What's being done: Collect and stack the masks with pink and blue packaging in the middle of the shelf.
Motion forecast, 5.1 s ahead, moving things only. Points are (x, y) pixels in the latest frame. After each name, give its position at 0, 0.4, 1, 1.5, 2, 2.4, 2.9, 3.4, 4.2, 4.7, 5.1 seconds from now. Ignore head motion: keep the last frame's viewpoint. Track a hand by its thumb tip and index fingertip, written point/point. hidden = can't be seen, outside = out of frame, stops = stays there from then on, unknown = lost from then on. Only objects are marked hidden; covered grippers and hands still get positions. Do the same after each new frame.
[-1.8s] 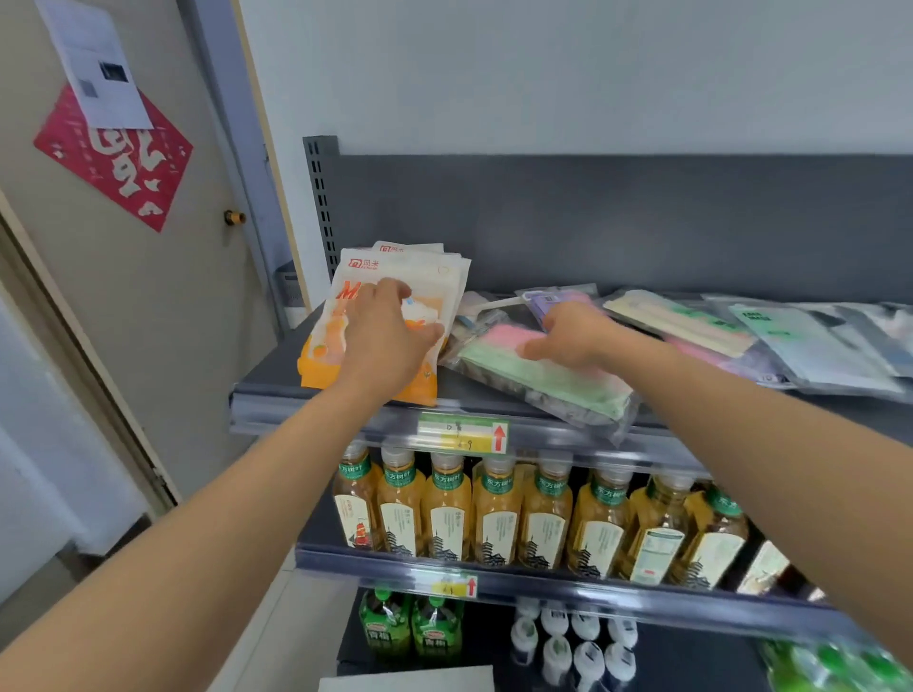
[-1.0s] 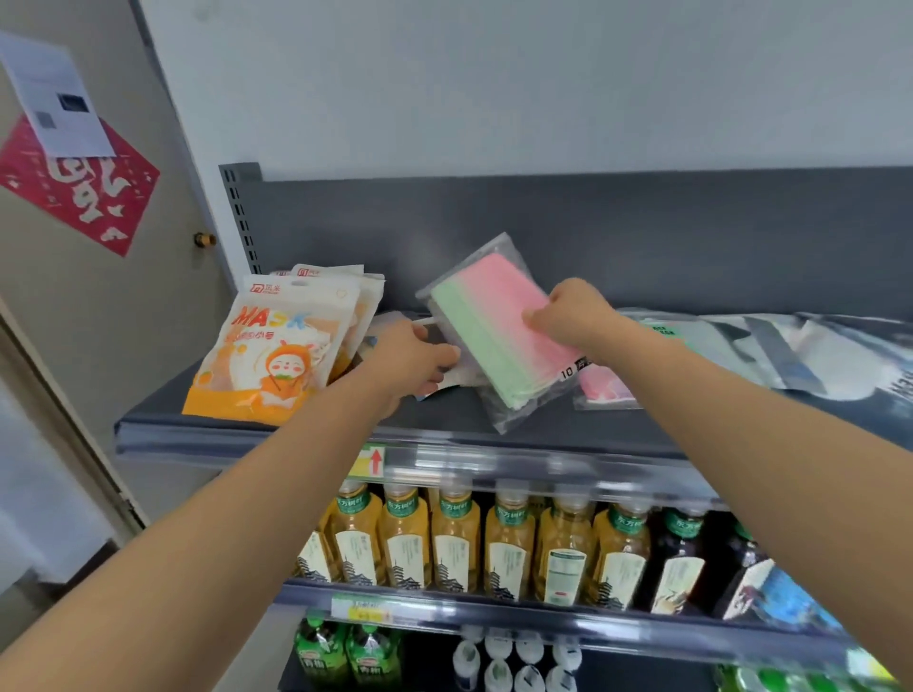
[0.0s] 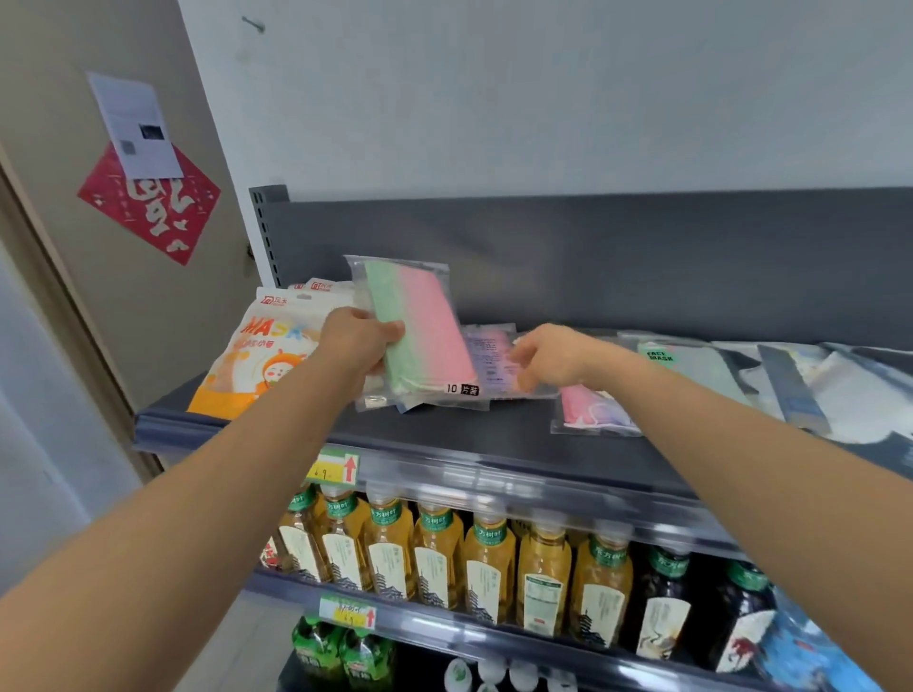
green and pink mask pack: (417, 331) (381, 336) (383, 362) (425, 383) (447, 393) (440, 407) (438, 347) (483, 418) (460, 418) stops
purple and pink mask pack: (492, 360) (492, 360) (489, 354) (496, 345) (485, 364) (475, 366) (477, 307) (522, 367) (490, 377) stops
purple and pink mask pack: (593, 408) (593, 408) (593, 408) (593, 408) (593, 408) (593, 408) (593, 408) (593, 408) (593, 408) (635, 407) (638, 374)
left hand: (402, 327)/(388, 322) (366, 332)/(353, 323) (372, 347)/(358, 343) (408, 368)/(401, 365) (432, 361)/(429, 370) (446, 390)/(437, 387) (436, 350)/(418, 326) (474, 382)/(463, 380) (610, 409)/(607, 381) (606, 416)/(595, 395) (611, 388)/(612, 396)
right hand: (518, 387)/(517, 374) (476, 404)/(484, 355) (512, 375)/(510, 390) (527, 357)/(522, 365) (506, 386)/(502, 402) (492, 389)/(486, 401) (500, 331)/(487, 339) (546, 391)/(549, 388) (642, 400)/(633, 382) (701, 401)/(712, 414) (681, 366)/(681, 378)

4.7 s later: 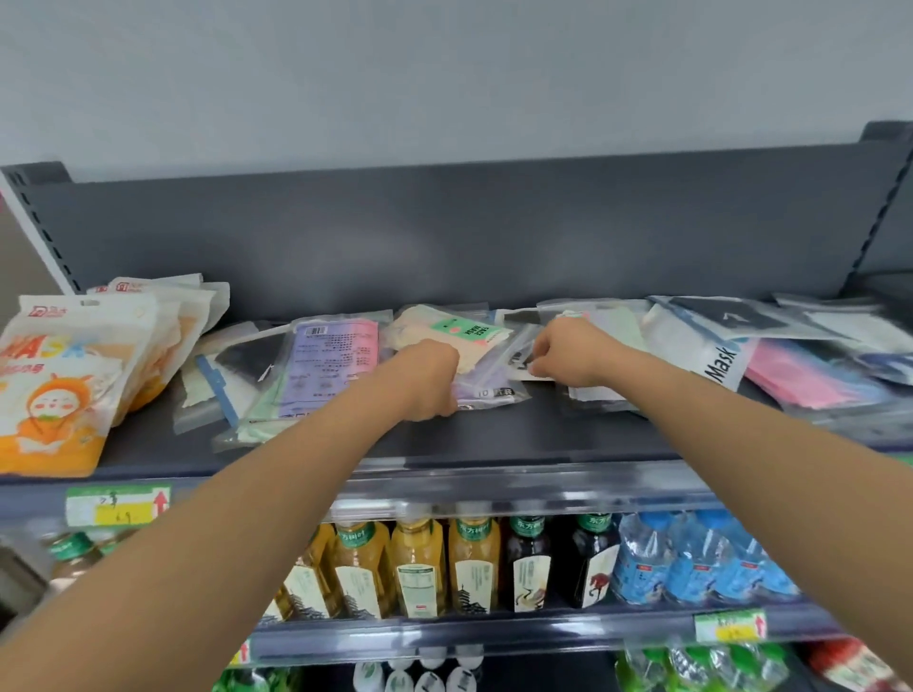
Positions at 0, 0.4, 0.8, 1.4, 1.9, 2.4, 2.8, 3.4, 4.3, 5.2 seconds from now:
purple and pink mask pack: (485, 380) (493, 346) (540, 333) (617, 281) (374, 313) (353, 359) (320, 353) stops
pink and blue mask pack: (810, 377) (810, 377) (810, 377) (810, 377) (810, 377) (815, 379) (819, 380) (826, 382) (850, 375) outside
left hand: (452, 394)/(444, 373) (452, 365)/(455, 373) (523, 352)/(518, 367) (621, 326)/(590, 324) (346, 339)/(323, 335) (327, 339)/(314, 318) (626, 321)/(628, 297) (798, 381)/(787, 374) (810, 381)/(797, 372) outside
right hand: (540, 366)/(551, 376) (520, 334)/(522, 346) (577, 326)/(573, 318) (686, 305)/(690, 296) (418, 346)/(422, 334) (412, 349)/(410, 355) (686, 326)/(686, 329) (844, 375)/(904, 380) (909, 368)/outside outside

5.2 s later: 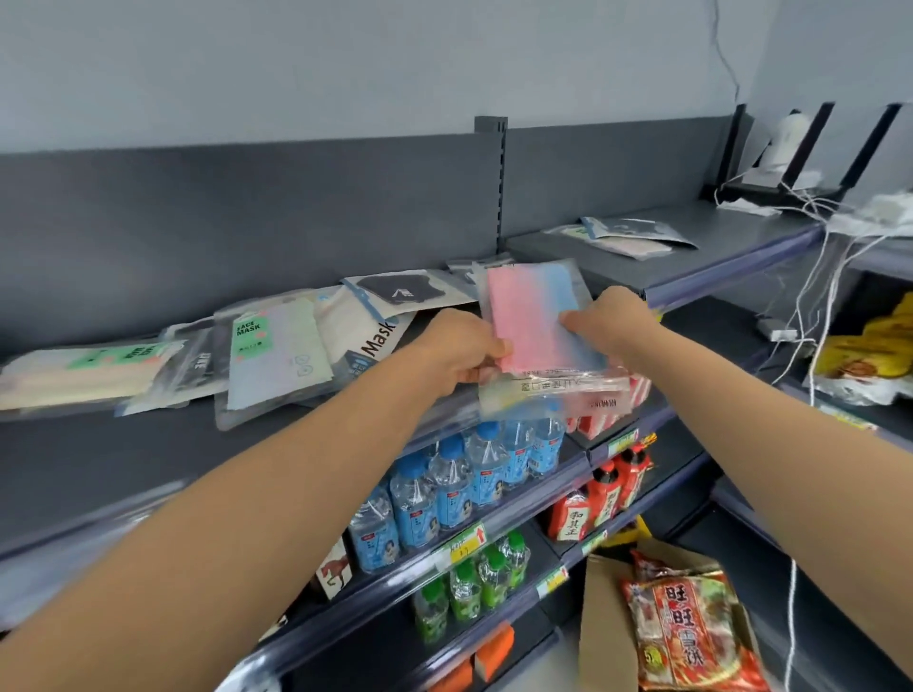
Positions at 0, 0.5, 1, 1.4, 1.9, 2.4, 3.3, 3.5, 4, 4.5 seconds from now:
pink and blue mask pack: (539, 325) (316, 330) outside outside outside outside outside outside outside outside
left hand: (507, 351)/(502, 345) (272, 376)/(261, 362) outside outside outside outside outside outside outside outside
right hand: (564, 314)/(591, 332) (371, 335)/(387, 338) outside outside outside outside outside outside outside outside

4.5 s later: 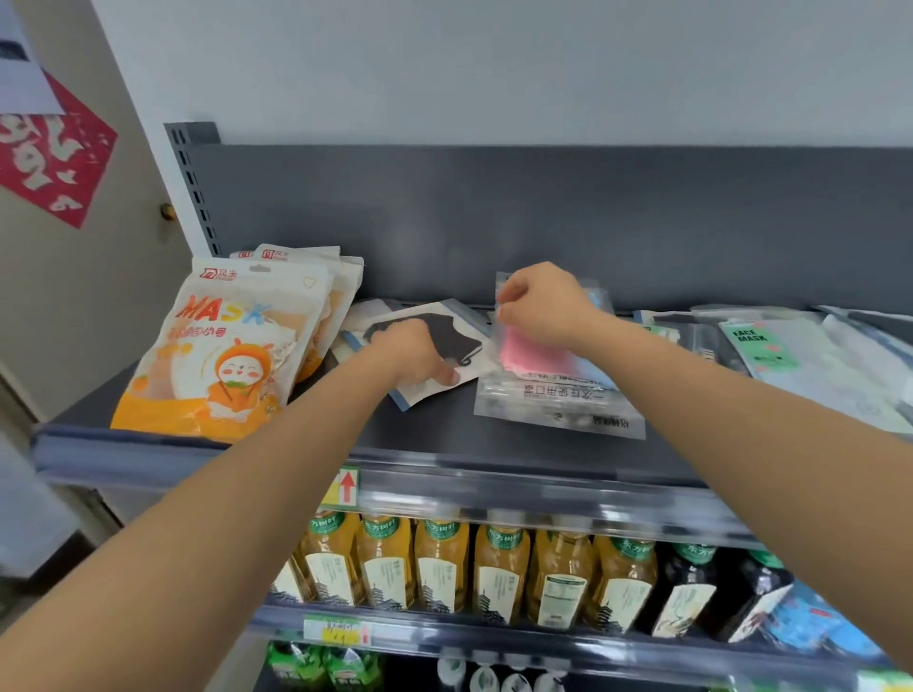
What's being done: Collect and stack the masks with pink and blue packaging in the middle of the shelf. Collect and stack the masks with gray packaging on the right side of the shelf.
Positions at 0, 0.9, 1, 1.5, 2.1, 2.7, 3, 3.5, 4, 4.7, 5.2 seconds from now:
dark gray Nike mask pack: (428, 342) (446, 334) (446, 334) (429, 334) (433, 303) (346, 241) (286, 274) (348, 219) (628, 200) (823, 235) outside
left hand: (459, 377)/(428, 363) (416, 325)/(428, 326) (413, 313)/(426, 316) (429, 350)/(380, 351) (428, 331)/(413, 322) (357, 275)/(312, 259) (290, 308)/(237, 294) (339, 255)/(313, 241) (605, 237)/(584, 227) (795, 257)/(763, 242) (898, 296)/(870, 283)
right hand: (514, 310)/(509, 310) (485, 319)/(478, 320) (486, 315)/(479, 312) (479, 315)/(471, 315) (483, 313)/(477, 303) (460, 315)/(462, 302) (427, 356)/(447, 347) (445, 242)/(445, 264) (715, 309)/(729, 318) (861, 277)/(852, 293) outside

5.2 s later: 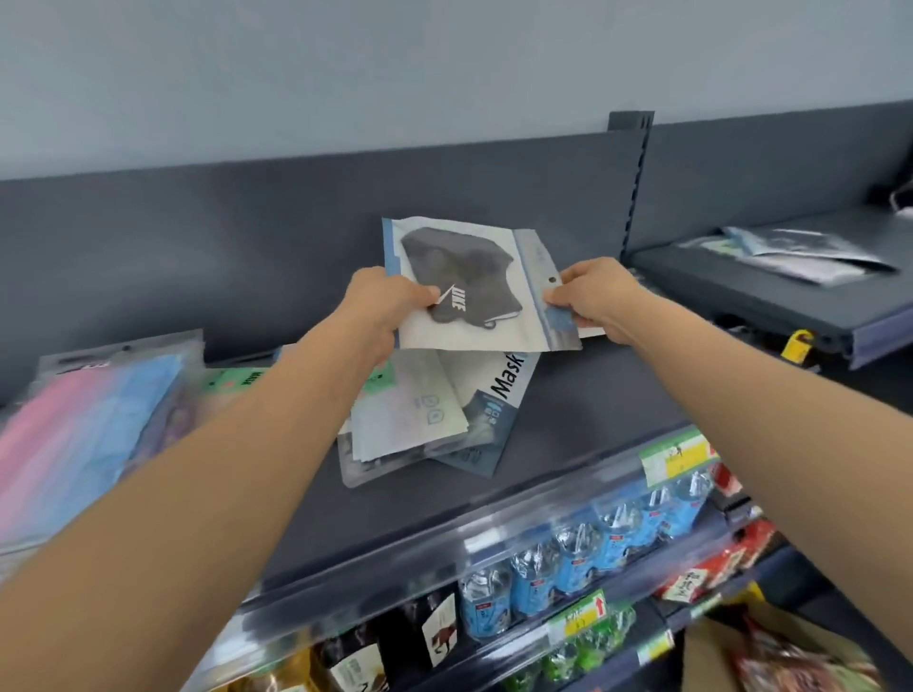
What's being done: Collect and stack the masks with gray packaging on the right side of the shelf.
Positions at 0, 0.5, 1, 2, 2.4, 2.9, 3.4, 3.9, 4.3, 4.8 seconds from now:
dark gray Nike mask pack: (468, 282) (420, 275) (423, 281) (488, 282) (546, 294) (557, 268) (544, 195) (642, 181) (684, 217) (688, 237)
dark gray Nike mask pack: hidden (537, 314) (543, 316) (649, 163) (667, 207) (674, 262) (634, 270) (743, 226) (787, 243) (783, 251)
dark gray Nike mask pack: (806, 245) (806, 245) (806, 245) (806, 245) (806, 245) (806, 245) (806, 245) (806, 245) (825, 243) (776, 245)
left hand: (442, 293)/(424, 284) (395, 285)/(379, 275) (402, 297)/(371, 286) (464, 292)/(444, 282) (523, 298)/(514, 289) (550, 274)/(565, 282) (561, 279)/(558, 267) (668, 229)/(678, 226) (708, 231)/(696, 246) (729, 253)/(697, 264)
right hand: (545, 296)/(547, 293) (538, 322)/(570, 308) (520, 337)/(558, 322) (700, 176)/(698, 171) (709, 207)/(702, 191) (681, 269)/(669, 268) (629, 276)/(640, 276) (798, 215)/(789, 247) (893, 244)/(889, 239) (817, 260)/(823, 252)

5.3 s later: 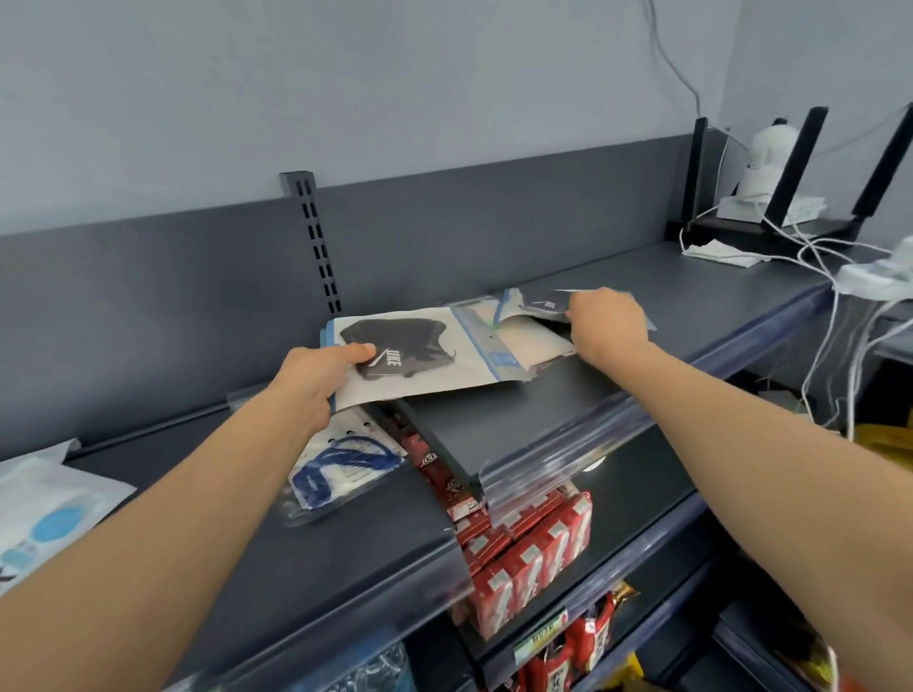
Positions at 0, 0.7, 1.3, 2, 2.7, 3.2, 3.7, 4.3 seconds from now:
dark gray Nike mask pack: (359, 356) (378, 388) (374, 412) hidden hidden hidden hidden hidden
dark gray Nike mask pack: (417, 351) (429, 387) hidden hidden hidden hidden hidden hidden
dark gray Nike mask pack: (549, 305) (419, 339) (384, 302) (193, 385) outside outside outside outside
left hand: (379, 347)/(354, 356) (383, 343)/(374, 357) (337, 363)/(316, 335) (137, 484)/(103, 443) outside outside outside unknown
right hand: (594, 315)/(586, 313) (458, 355)/(464, 366) (434, 318)/(470, 313) (259, 406)/(284, 376) outside/(20, 436) outside outside outside

